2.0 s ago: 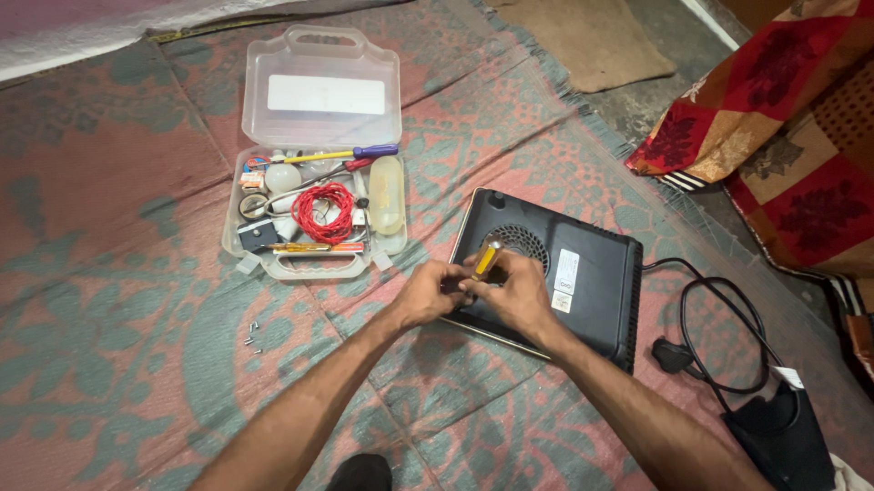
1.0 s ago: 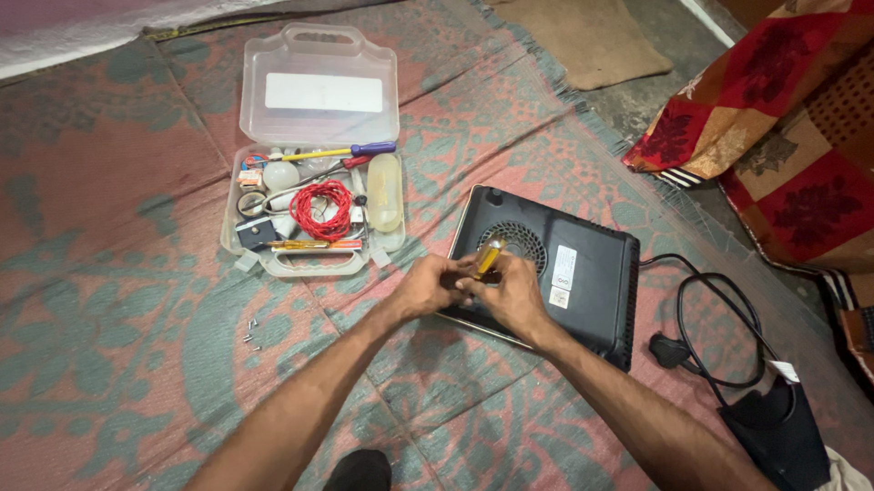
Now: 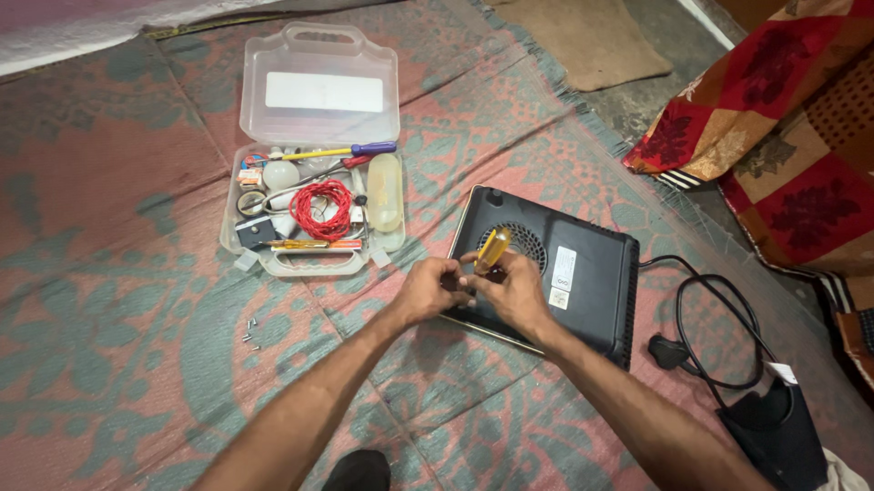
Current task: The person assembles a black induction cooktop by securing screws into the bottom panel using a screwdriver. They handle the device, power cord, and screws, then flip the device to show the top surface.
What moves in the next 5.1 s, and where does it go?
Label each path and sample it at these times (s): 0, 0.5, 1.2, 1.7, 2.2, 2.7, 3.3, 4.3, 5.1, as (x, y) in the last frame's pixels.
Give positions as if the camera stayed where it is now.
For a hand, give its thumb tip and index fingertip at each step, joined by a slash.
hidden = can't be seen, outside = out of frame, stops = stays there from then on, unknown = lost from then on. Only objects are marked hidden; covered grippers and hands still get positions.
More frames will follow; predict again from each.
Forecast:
left hand: (467, 298)/(462, 288) (467, 291)/(468, 284) (466, 295)/(476, 288) (466, 292)/(466, 275) (460, 293)/(470, 286) (462, 288)/(456, 284) (461, 290)/(468, 282) (467, 291)/(465, 286) (467, 261)/(492, 222)
right hand: (464, 281)/(466, 261) (473, 277)/(462, 253) (469, 280)/(463, 256) (458, 284)/(460, 261) (473, 279)/(461, 253) (461, 286)/(468, 272) (473, 278)/(463, 260) (467, 282)/(455, 263) (475, 266)/(483, 232)

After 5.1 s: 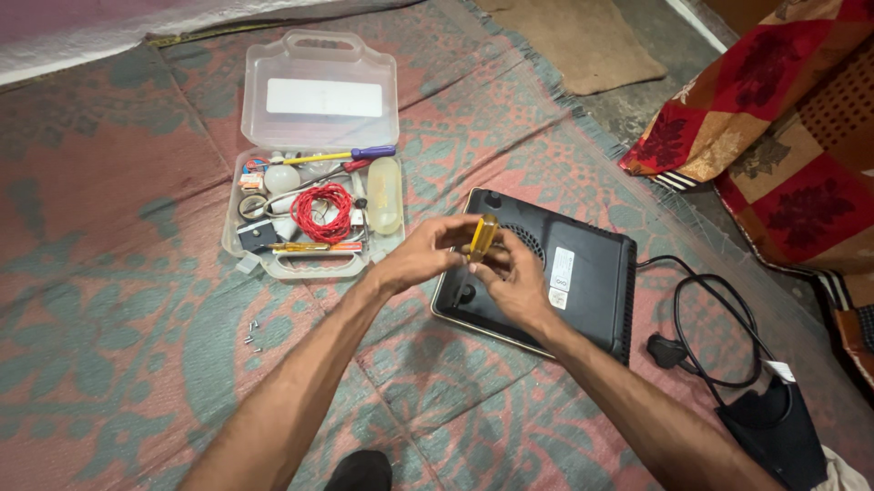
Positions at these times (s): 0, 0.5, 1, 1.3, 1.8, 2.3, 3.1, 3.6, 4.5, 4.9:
yellow-handled screwdriver: (477, 250) (483, 245) (489, 248) (486, 248) (485, 250) (497, 256) (494, 253) (481, 246) stops
left hand: (463, 262)/(488, 224) (482, 256)/(491, 232) (485, 257)/(498, 225) (481, 255)/(496, 221) (501, 270)/(497, 239) (494, 259)/(509, 232) (498, 268)/(520, 246) (504, 269)/(505, 231) (495, 272)/(485, 251) (471, 248)/(493, 220)
right hand: (472, 268)/(480, 234) (471, 270)/(479, 251) (476, 263)/(478, 243) (478, 267)/(474, 241) (476, 272)/(482, 257) (491, 274)/(487, 264) (485, 274)/(505, 214) (470, 272)/(490, 228) (471, 268)/(485, 227) (484, 263)/(495, 224)

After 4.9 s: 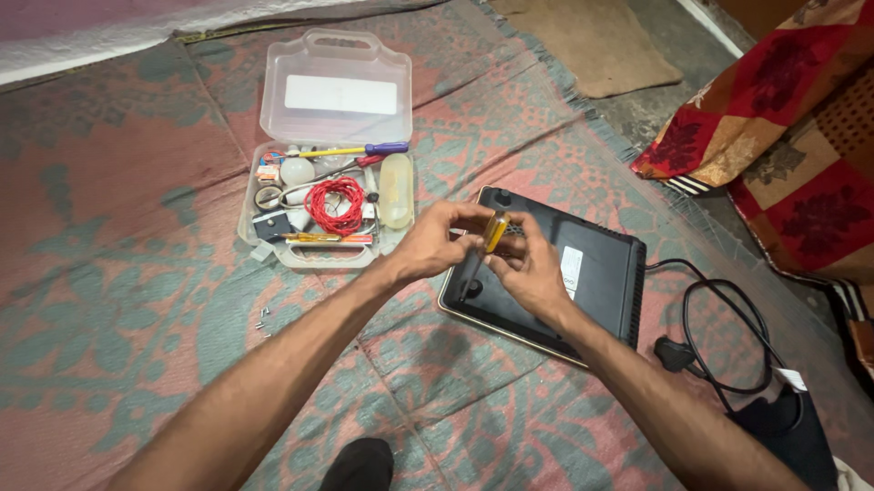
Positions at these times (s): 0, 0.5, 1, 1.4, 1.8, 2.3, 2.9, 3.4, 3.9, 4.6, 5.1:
left hand: (476, 243)/(499, 216) (497, 249)/(492, 221) (486, 256)/(511, 231) (497, 259)/(493, 232) (491, 256)/(502, 228) (498, 264)/(488, 229) (494, 262)/(490, 232) (490, 257)/(497, 233) (491, 256)/(495, 234) (491, 260)/(490, 239) (477, 258)/(490, 238)
right hand: (489, 258)/(501, 220) (471, 265)/(487, 223) (478, 266)/(487, 224) (470, 271)/(480, 242) (478, 262)/(479, 242) (472, 268)/(477, 248) (470, 269)/(481, 229) (476, 265)/(485, 228) (476, 263)/(485, 226) (470, 271)/(483, 232) (476, 271)/(482, 235)

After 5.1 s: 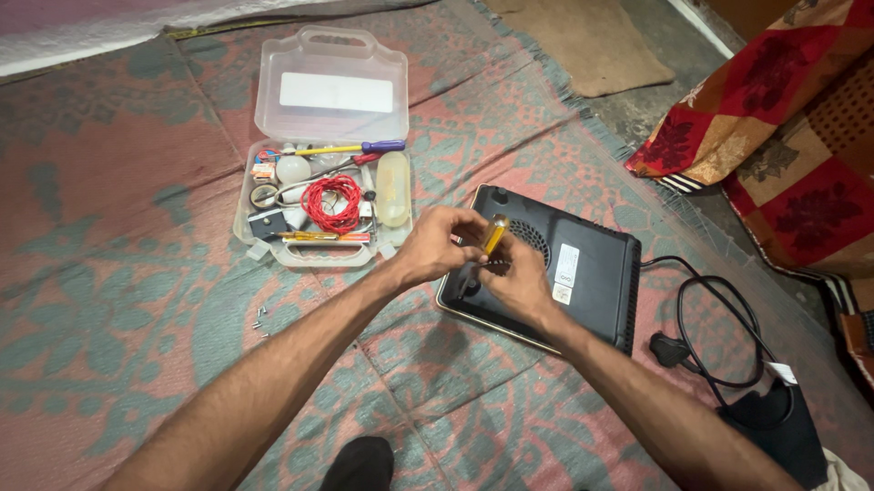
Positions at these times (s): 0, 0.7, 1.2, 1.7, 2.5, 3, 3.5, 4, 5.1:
yellow-handled screwdriver: (489, 247) (494, 238) (510, 231) (523, 225) (496, 232) (446, 239) (381, 255) (354, 270) (450, 253)
small silver screw: hidden hidden hidden (447, 280) (419, 272) (365, 285) hidden hidden hidden
left hand: (478, 255)/(490, 236) (494, 247)/(502, 222) (468, 208)/(481, 217) (427, 234)/(457, 251) (393, 261)/(420, 264) (357, 288)/(370, 279) (261, 314)/(270, 306) (248, 329)/(251, 327) (415, 260)/(420, 259)
right hand: (476, 269)/(482, 233) (485, 250)/(492, 221) (497, 243)/(509, 207) (520, 224)/(531, 202) (497, 227)/(502, 221) (440, 236)/(444, 231) (365, 254)/(371, 247) (332, 268)/(339, 259) (438, 249)/(443, 244)

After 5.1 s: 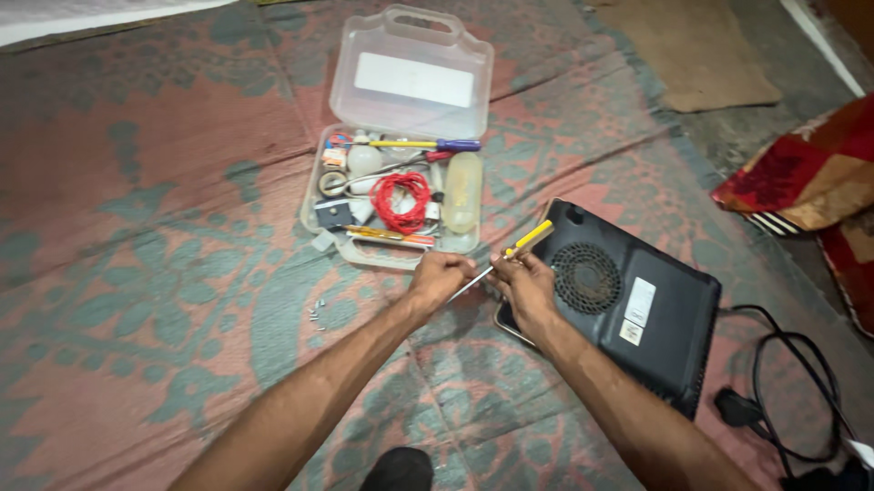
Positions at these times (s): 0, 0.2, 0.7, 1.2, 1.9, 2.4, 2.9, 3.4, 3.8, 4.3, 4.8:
yellow-handled screwdriver: (503, 258) (518, 259) (501, 249) (418, 264) (396, 291) stops
black induction cooktop: (612, 306) (612, 306) (612, 306) (612, 306) (612, 306) (612, 306) (615, 291) (621, 282) (623, 278) (631, 280) (621, 288)
left hand: (471, 266)/(476, 265) (493, 282)/(496, 270) (477, 277)/(480, 267) (391, 271)/(399, 261) (364, 290)/(379, 285) (447, 278)/(442, 273) (520, 250)/(520, 244) (513, 270)/(518, 258) (518, 274)/(519, 263) (518, 248)/(522, 242) (544, 202)/(557, 190)
right hand: (498, 258)/(503, 254) (517, 258)/(518, 257) (504, 255)/(500, 252) (449, 252)/(440, 260) (451, 285)/(444, 288) (488, 269)/(485, 267) (588, 225)/(603, 213) (585, 210)/(597, 199) (580, 208)/(591, 196) (590, 212)/(617, 194) (591, 367)/(583, 374)

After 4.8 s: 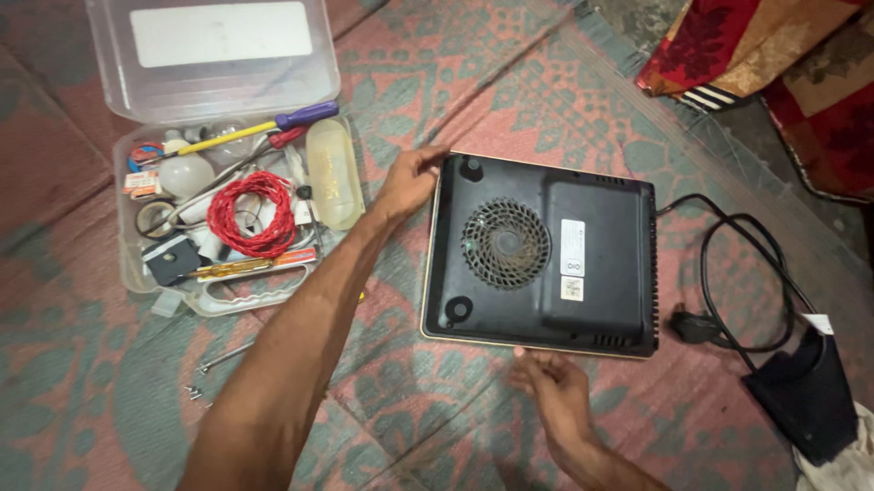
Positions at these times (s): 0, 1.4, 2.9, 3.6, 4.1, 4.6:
black induction cooktop: (542, 255) (526, 212) (543, 216) (536, 204) (537, 198) (558, 239)
left hand: (436, 170)/(449, 149) (405, 249)/(402, 230) (449, 202)/(446, 193) (470, 200)/(428, 152) (476, 213)/(425, 165) (501, 281)/(450, 234)
right hand: (527, 356)/(522, 363) (612, 254)/(609, 251) (627, 179)/(631, 183) (503, 166)/(504, 134) (477, 197)/(479, 143) (501, 256)/(487, 204)

